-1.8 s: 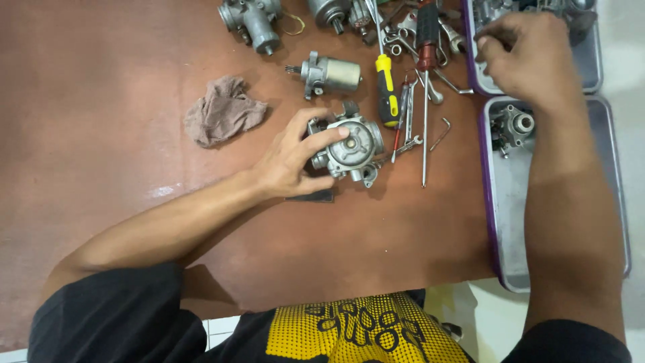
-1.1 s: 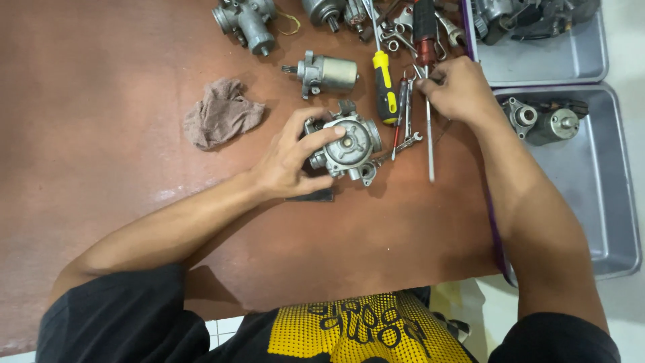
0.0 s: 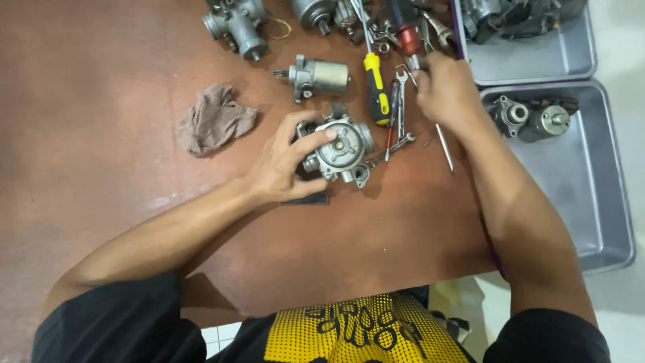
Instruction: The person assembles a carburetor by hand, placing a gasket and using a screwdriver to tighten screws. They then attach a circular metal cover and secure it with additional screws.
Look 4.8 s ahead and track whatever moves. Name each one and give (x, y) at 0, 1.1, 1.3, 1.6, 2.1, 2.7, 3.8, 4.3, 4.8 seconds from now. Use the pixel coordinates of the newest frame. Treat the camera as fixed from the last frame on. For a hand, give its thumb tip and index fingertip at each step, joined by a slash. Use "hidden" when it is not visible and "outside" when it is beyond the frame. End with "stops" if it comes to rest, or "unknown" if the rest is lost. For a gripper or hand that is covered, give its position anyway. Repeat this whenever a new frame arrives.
silver carburetor with round cover: (339, 148) (336, 147) (336, 148) (336, 150) (336, 150) (329, 130) (323, 114) (340, 139) (341, 140)
left hand: (329, 181)/(331, 132) (329, 179)/(330, 132) (329, 179)/(330, 131) (329, 179)/(330, 132) (330, 181)/(330, 133) (332, 165)/(316, 104) (326, 150)/(303, 83) (331, 171)/(330, 118) (328, 174)/(333, 122)
right hand: (423, 74)/(423, 73) (486, 59)/(476, 43) (483, 59)/(478, 45) (483, 61)/(475, 45) (481, 62)/(483, 50) (384, 161)/(390, 152) (384, 108)/(375, 97) (365, 87)/(352, 87) (362, 118)/(351, 110)

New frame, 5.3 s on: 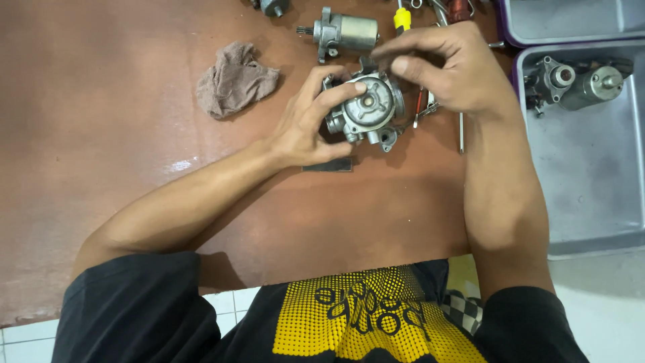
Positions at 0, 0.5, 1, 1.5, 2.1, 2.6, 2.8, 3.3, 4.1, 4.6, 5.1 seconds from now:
long screwdriver with red and black handle: (460, 20) (460, 20) (476, 34) outside (403, 18) (393, 34) (388, 35) (395, 43) (420, 35) (429, 100) (427, 110)
small metal screw: hidden hidden hidden hidden (377, 78) (377, 79) (375, 78) (380, 78) hidden hidden (409, 142)
right hand: (402, 63)/(386, 51) (454, 60)/(474, 57) (480, 59)/(478, 63) outside (386, 81)/(387, 67) (387, 83)/(380, 71) (385, 76)/(379, 70) (387, 76)/(382, 75) (418, 77)/(412, 63) (433, 129)/(435, 128) (436, 134)/(433, 135)

